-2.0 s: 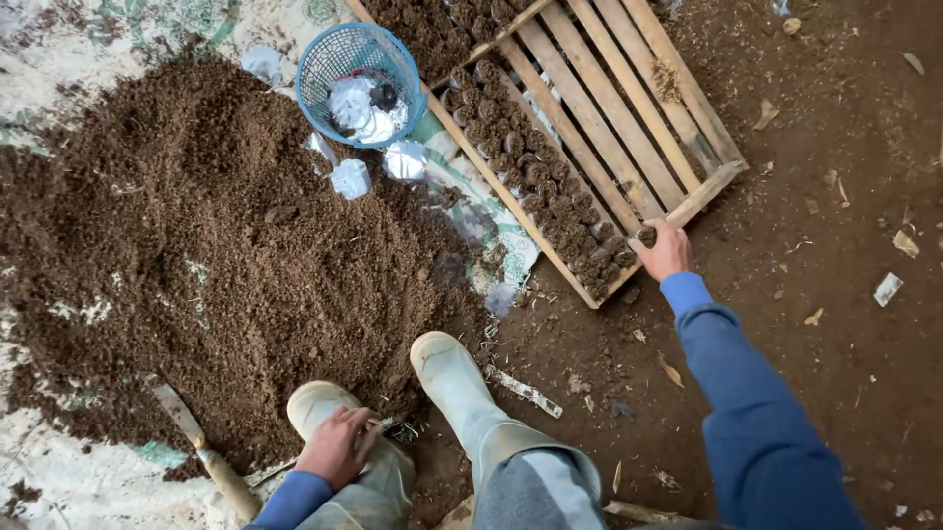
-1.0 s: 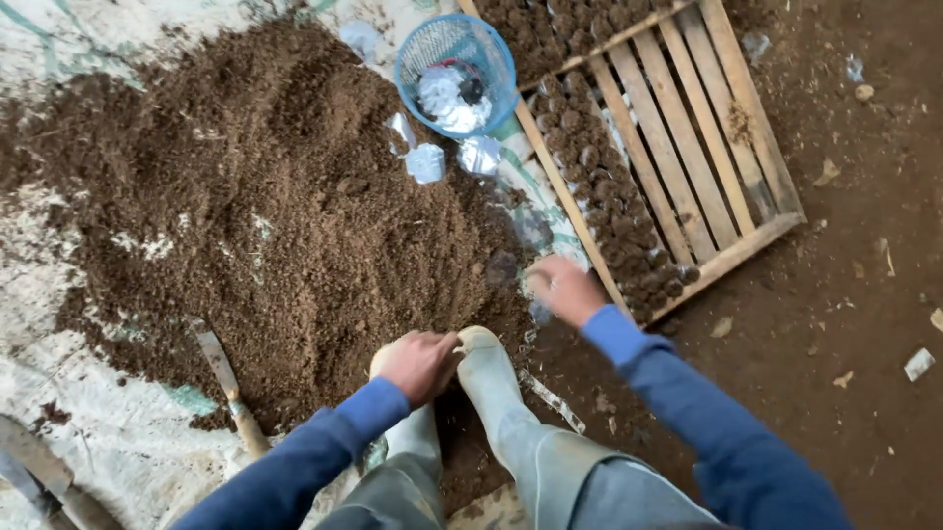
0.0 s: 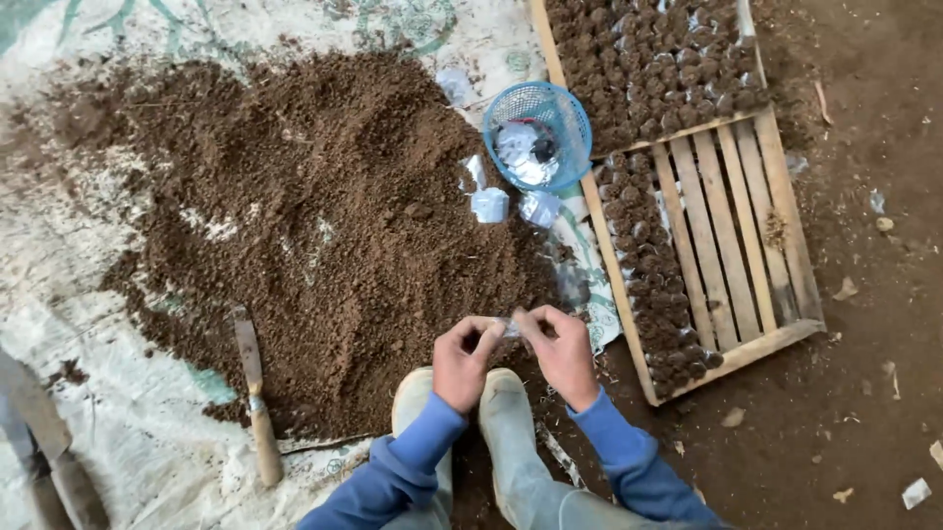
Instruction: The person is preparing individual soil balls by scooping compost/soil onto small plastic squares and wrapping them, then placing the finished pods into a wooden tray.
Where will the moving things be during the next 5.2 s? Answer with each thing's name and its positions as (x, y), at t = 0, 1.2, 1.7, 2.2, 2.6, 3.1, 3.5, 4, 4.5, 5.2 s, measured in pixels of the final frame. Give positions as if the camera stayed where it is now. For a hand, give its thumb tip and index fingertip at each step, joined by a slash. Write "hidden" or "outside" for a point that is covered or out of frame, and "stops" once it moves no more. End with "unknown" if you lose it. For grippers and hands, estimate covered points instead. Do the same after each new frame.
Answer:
small clear plastic seedling bag: (508, 328) (507, 321) (480, 323) (420, 316) (346, 318) (452, 302) (471, 310) (469, 315) (469, 319) (471, 322)
left hand: (506, 325)/(505, 331) (518, 355)/(520, 332) (484, 331)/(481, 318) (423, 318)/(408, 309) (347, 323)/(332, 323) (453, 305)/(446, 297) (463, 309)/(459, 307) (461, 313)/(463, 308) (460, 330)/(461, 322) (470, 336)/(468, 329)
right hand: (520, 314)/(518, 330) (522, 335)/(525, 321) (485, 356)/(486, 348) (463, 312)/(453, 302) (385, 356)/(359, 320) (463, 344)/(462, 310) (484, 308)/(478, 305) (489, 328)/(470, 304) (486, 316)/(488, 311) (482, 332)/(483, 335)

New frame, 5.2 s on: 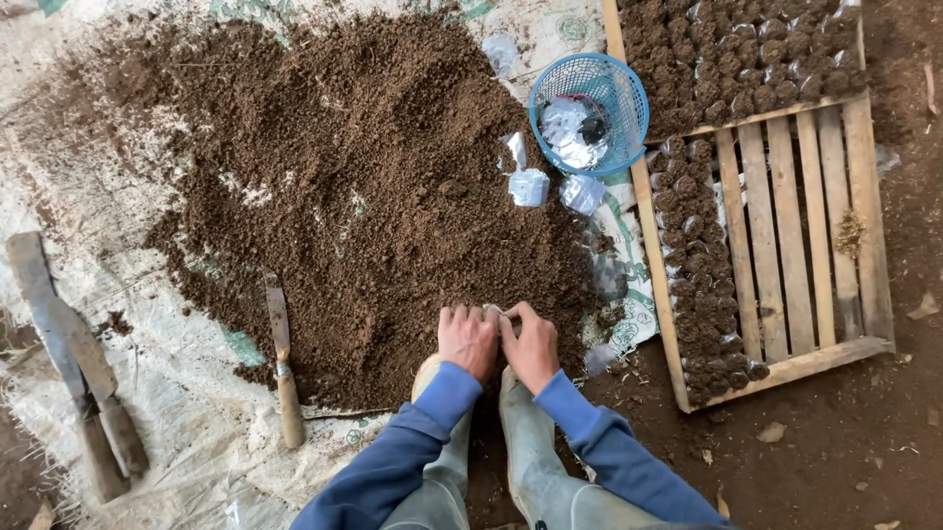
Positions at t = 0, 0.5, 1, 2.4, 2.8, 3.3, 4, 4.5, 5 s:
left hand: (491, 321)/(490, 313) (481, 311)/(481, 296) (481, 312)/(481, 302) (494, 319)/(496, 303) (478, 315)/(487, 297) (483, 315)/(491, 297) (497, 327)/(505, 303) (472, 294)/(474, 294) (480, 292)/(506, 308)
right hand: (504, 319)/(505, 321) (495, 307)/(523, 271) (498, 307)/(498, 302) (506, 327)/(504, 325) (502, 324)/(523, 287) (505, 314)/(507, 306) (508, 313)/(518, 304) (520, 310)/(521, 312) (516, 330)/(502, 313)

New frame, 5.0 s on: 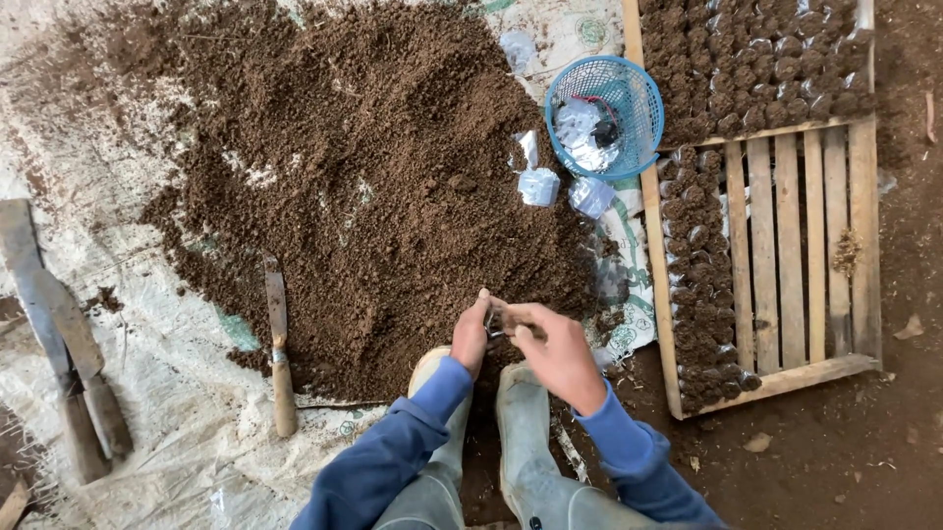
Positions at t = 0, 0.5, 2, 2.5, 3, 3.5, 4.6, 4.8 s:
left hand: (482, 289)/(507, 306) (483, 292)/(512, 313) (472, 281)/(502, 300) (473, 284)/(503, 303) (470, 284)/(502, 303) (474, 287)/(504, 302) (461, 276)/(496, 303) (458, 277)/(498, 302)
right hand: (522, 330)/(508, 312) (503, 339)/(500, 331) (512, 317)/(503, 303) (539, 311)/(519, 282) (512, 327)/(510, 317) (503, 332)/(491, 324) (496, 350)/(508, 306) (508, 351)/(505, 333)

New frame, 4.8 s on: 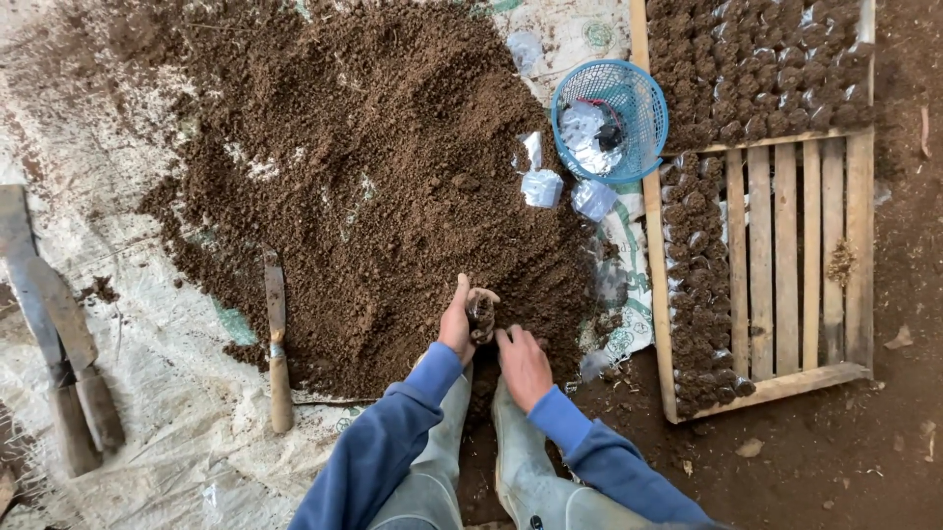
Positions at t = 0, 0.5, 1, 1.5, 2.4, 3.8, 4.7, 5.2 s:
small clear plastic seedling bag: (480, 312) (488, 315) (484, 314) (489, 314) (484, 315) (493, 314) (500, 319) (493, 315)
left hand: (459, 273)/(498, 300) (476, 278)/(497, 301) (471, 277)/(501, 301) (475, 278)/(500, 299) (473, 279)/(499, 304) (481, 283)/(505, 301) (500, 293)/(508, 318) (486, 286)/(503, 310)
right hand: (505, 349)/(502, 330) (515, 315)/(501, 299) (505, 344)/(506, 333) (510, 317)/(495, 304) (505, 347)/(507, 336) (495, 326)/(501, 320) (511, 317)/(510, 310) (514, 316)/(506, 303)

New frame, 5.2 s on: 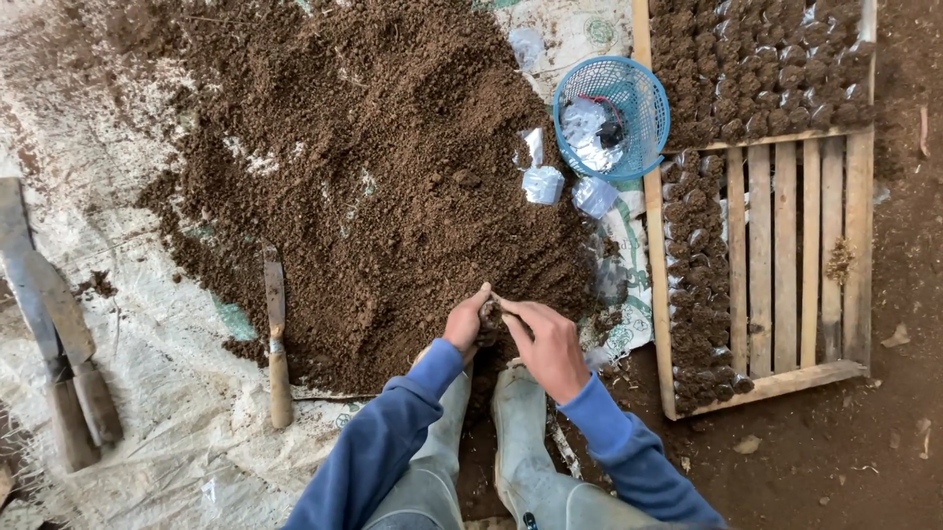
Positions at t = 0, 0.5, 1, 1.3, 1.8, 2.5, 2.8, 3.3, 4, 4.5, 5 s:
small clear plastic seedling bag: (491, 312) (483, 318) (481, 315) (488, 314) (487, 310) (500, 317) (508, 318) (566, 313) (763, 359) (757, 364) (747, 375)
left hand: (484, 283)/(501, 308) (478, 278)/(503, 308) (476, 277)/(500, 306) (482, 277)/(500, 304) (484, 282)/(500, 306) (509, 285)/(510, 302) (504, 280)/(507, 303) (500, 280)/(524, 295) (507, 286)/(523, 287) (506, 289)/(524, 290) (517, 302)/(526, 295)
right hand: (512, 314)/(504, 300) (515, 314)/(518, 297) (509, 319)/(508, 311) (509, 314)/(499, 305) (491, 320)/(493, 311) (495, 334)/(497, 292) (508, 326)/(513, 290) (562, 311)/(564, 301) (755, 355)/(771, 341) (758, 353)/(763, 346) (775, 335)/(780, 327)

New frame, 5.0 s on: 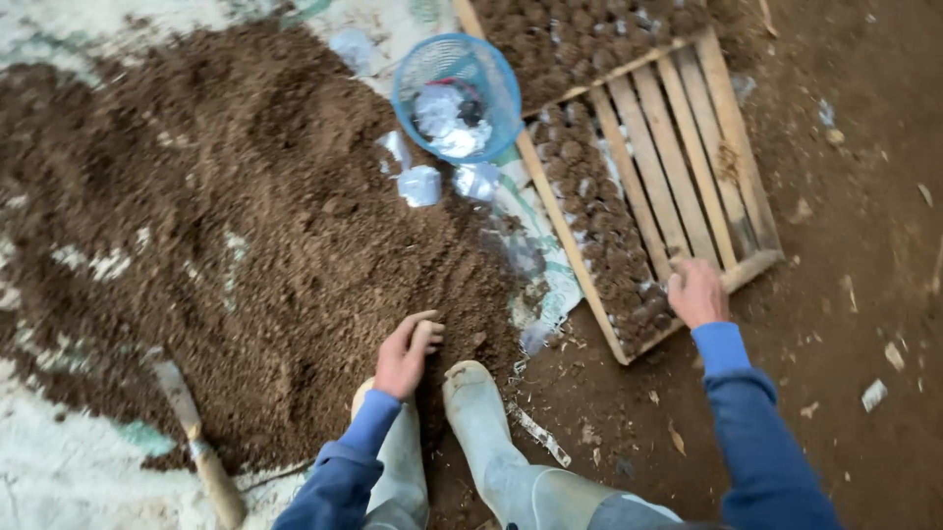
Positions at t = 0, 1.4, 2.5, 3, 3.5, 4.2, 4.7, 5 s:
small clear plastic seedling bag: hidden (424, 313) (431, 316) (427, 318) (422, 311) (411, 305) (386, 308) (382, 307)
left hand: (425, 325)/(434, 313) (426, 329)/(422, 324) (421, 327)/(421, 323) (428, 320)/(414, 323) (413, 326)/(413, 325) (411, 326)/(409, 314) (398, 312)/(378, 303) (395, 312)/(374, 303)
right hand: (671, 273)/(674, 264) (439, 314)/(436, 329) (433, 315)/(441, 310) (437, 315)/(433, 311) (436, 303)/(441, 297) (428, 325)/(424, 321) (434, 271)/(426, 261) (423, 244)/(422, 226)

